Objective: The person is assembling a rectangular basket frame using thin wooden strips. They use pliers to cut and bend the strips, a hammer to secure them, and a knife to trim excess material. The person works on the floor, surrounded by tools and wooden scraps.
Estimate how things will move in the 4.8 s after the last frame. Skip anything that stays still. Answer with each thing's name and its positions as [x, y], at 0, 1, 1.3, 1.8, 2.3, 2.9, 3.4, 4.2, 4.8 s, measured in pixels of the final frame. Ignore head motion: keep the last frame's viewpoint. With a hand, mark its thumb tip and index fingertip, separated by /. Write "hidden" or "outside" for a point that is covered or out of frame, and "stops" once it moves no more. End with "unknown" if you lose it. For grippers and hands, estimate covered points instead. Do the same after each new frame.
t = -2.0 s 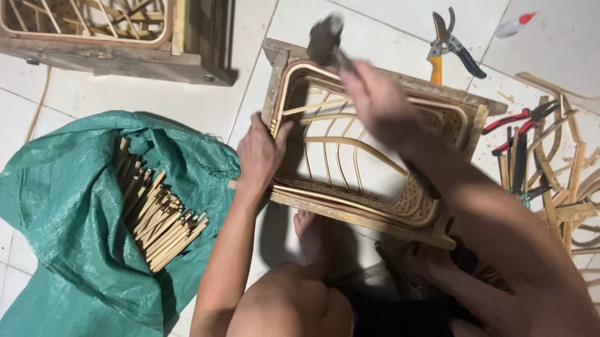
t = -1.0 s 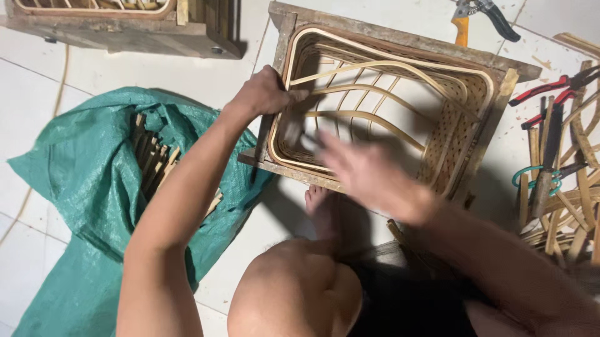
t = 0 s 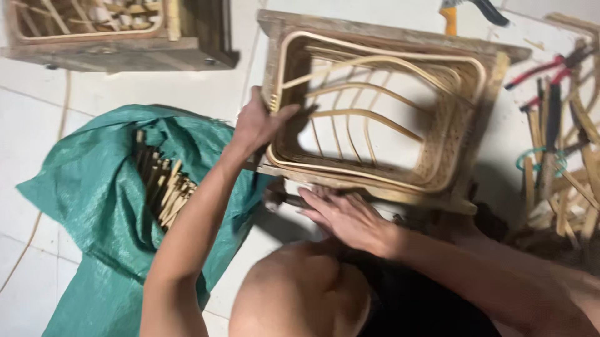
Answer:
hammer with dark handle: [295, 200] [519, 103] [548, 164] [522, 134] [476, 138] [479, 167] stops
red-handled pliers: [548, 73] [548, 73] [548, 73] [548, 73] [548, 73] [551, 66] [515, 58] outside [447, 138]
wooden frame with rectangular woven basket: [375, 110] [342, 110] [353, 104] [345, 111] [347, 111] [350, 112] [351, 122] [335, 119] [334, 121]
left hand: [294, 107]/[264, 93] [264, 132]/[247, 133] [293, 133]/[269, 121] [338, 193]/[324, 171] [396, 103]/[409, 78] [392, 89]/[412, 70] [445, 75]/[422, 42] [437, 74]/[444, 12] [444, 82]/[458, 12]
right hand: [309, 209]/[297, 183] [515, 134]/[502, 120] [525, 180]/[517, 159] [507, 146]/[508, 140] [466, 140]/[475, 128] [501, 77]/[563, 70] [489, 82]/[532, 59] outside [448, 154]/[435, 137]

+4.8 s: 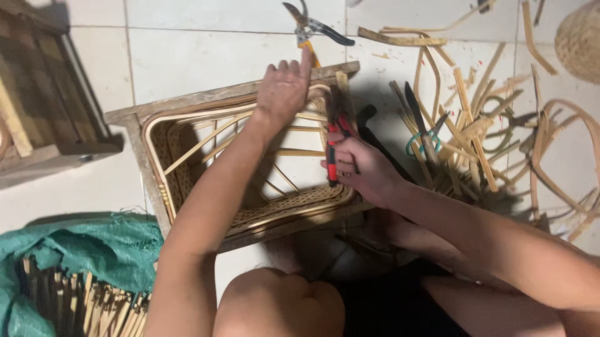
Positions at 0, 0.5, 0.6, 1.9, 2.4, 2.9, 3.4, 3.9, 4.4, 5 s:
red-handled pliers: [336, 136] [335, 129] [336, 131] [376, 87] [351, 95] stops
wooden frame with rectangular woven basket: [248, 159] [242, 158] [244, 159] [257, 152] [264, 158] [241, 159] [233, 165] [232, 174] [239, 160] [227, 178]
thin curved bamboo strip: [430, 19] [430, 19] [430, 19] [430, 19] [443, 44] [376, 82] [266, 145] [254, 159] [238, 156] [226, 164]
left hand: [320, 95]/[301, 43] [297, 82]/[298, 44] [305, 86]/[298, 46] [298, 101]/[258, 96] [301, 110]/[262, 105] [181, 199]/[119, 194] [157, 210]/[126, 213] [159, 215]/[126, 215] [157, 224]/[133, 209] [168, 216]/[119, 209]
right hand: [343, 147]/[331, 139] [330, 150]/[319, 145] [335, 152]/[322, 149] [366, 105]/[379, 96] [416, 44]/[417, 37] [353, 186]/[343, 182] [131, 155]/[113, 153] [135, 202]/[116, 203] [165, 208]/[158, 209] [219, 167]/[210, 155]

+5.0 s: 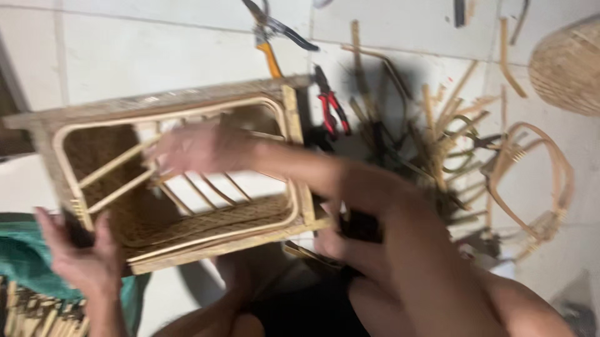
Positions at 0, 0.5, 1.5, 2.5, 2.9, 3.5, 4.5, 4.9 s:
wooden frame with rectangular woven basket: [178, 176] [176, 165] [190, 161] [184, 163] [198, 164] [203, 165] [191, 162] [179, 158]
thin curved bamboo strip: [178, 161] [190, 144] stops
thin curved bamboo strip: hidden [361, 115] [350, 143] [175, 188] [186, 185] [191, 161] [204, 168] [204, 168]
left hand: [104, 216]/[38, 209] [101, 219]/[89, 219] [110, 226]/[70, 226] [96, 233]/[49, 231] [97, 245]/[80, 223] [113, 237]/[41, 231] [212, 99]/[165, 87] [198, 97]/[156, 96]
right hand: [166, 170]/[156, 156] [361, 133]/[371, 133] [282, 157]/[286, 135] [81, 237]/[54, 234] [109, 233]/[102, 227] [141, 222]/[131, 205] [339, 156]/[338, 133] [347, 125]/[349, 122]

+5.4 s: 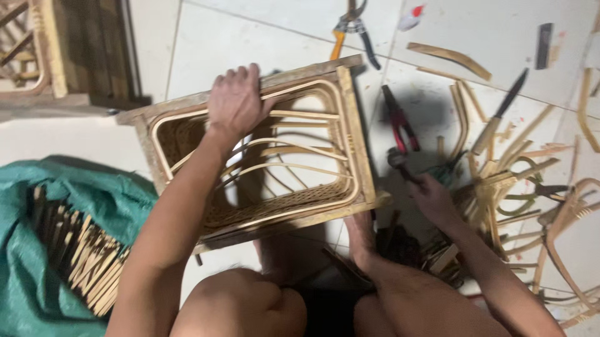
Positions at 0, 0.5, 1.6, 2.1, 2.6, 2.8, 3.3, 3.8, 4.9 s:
hammer with dark handle: [411, 178] [286, 84] [422, 124] [438, 147] [428, 156] [428, 156] [428, 156] [428, 156] [381, 206]
short bent bamboo strip: [450, 77] [450, 77] [450, 77] [450, 77] [450, 75] [459, 95] [377, 118] [327, 190] [325, 189]
left hand: [277, 99]/[250, 78] [277, 98]/[253, 83] [310, 86]/[271, 76] [258, 225]/[278, 201] [283, 224]/[280, 206] [305, 231]/[294, 194] [321, 219]/[315, 181] [335, 199]/[336, 193] [327, 196]/[331, 193]
right hand: [408, 182]/[410, 179] [305, 98]/[302, 93] [406, 124]/[407, 112] [416, 154]/[422, 147] [440, 73]/[438, 75] [470, 62]/[462, 57] [377, 83]/[375, 60] [454, 110]/[466, 109] [381, 219]/[379, 194]

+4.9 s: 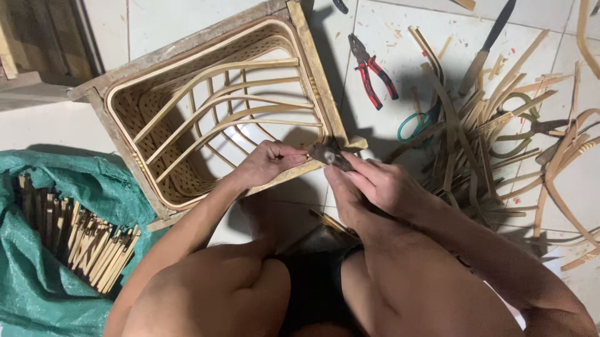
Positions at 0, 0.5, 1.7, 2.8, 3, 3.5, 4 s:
hammer with dark handle: [349, 167] [413, 110] [393, 127] stops
wooden frame with rectangular woven basket: [216, 112] [217, 110] [217, 108] [205, 120] [206, 120] [205, 116] [210, 110]
knife with wooden handle: [486, 49] [486, 49] [486, 50] [327, 177] [323, 170] [335, 164] [555, 15]
short bent bamboo strip: [295, 154] [272, 160] [296, 150] [282, 164] [284, 165] [283, 160] [296, 150]
left hand: [301, 163]/[307, 160] [269, 181]/[258, 164] [280, 171]/[278, 159] [278, 168]/[277, 161] [280, 169]/[279, 163] [286, 181]/[276, 144] [291, 180]/[286, 155]
right hand: [351, 182]/[348, 155] [407, 117]/[416, 103] [473, 67]/[472, 64] [364, 189]/[342, 167] [362, 174]/[338, 161] [372, 179]/[341, 158] [528, 73]/[511, 41]

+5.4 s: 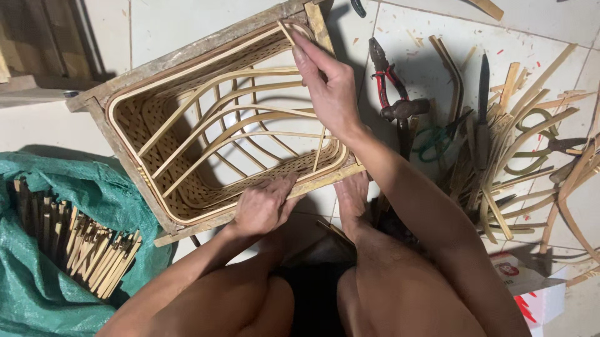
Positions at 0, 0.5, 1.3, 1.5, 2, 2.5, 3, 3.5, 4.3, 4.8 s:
wooden frame with rectangular woven basket: [228, 124] [235, 130] [226, 126] [234, 123] [248, 121] [238, 121] [241, 122] [243, 124] [234, 121] [255, 125]
short bent bamboo strip: [314, 84] [309, 95] [310, 98] [317, 85] stops
short bent bamboo strip: [456, 75] [456, 75] [456, 75] [456, 75] [462, 72] [297, 90] [294, 97] [290, 102] [367, 98] [359, 151]
left hand: [298, 196]/[292, 169] [256, 66]/[236, 18] [262, 46]/[250, 13] [261, 62]/[226, 15] [265, 62]/[224, 49] [287, 201]/[275, 183] [287, 202]/[276, 185] [242, 63]/[254, 25] [245, 59]/[206, 54] [211, 83]/[203, 74]
right hand: [299, 58]/[297, 36] [288, 71]/[285, 52] [291, 71]/[288, 48] [390, 44]/[380, 35] [471, 37]/[471, 38] [278, 67]/[276, 37] [269, 72]/[266, 48] [259, 69]/[256, 46] [401, 102]/[403, 84] [478, 142]/[484, 139]

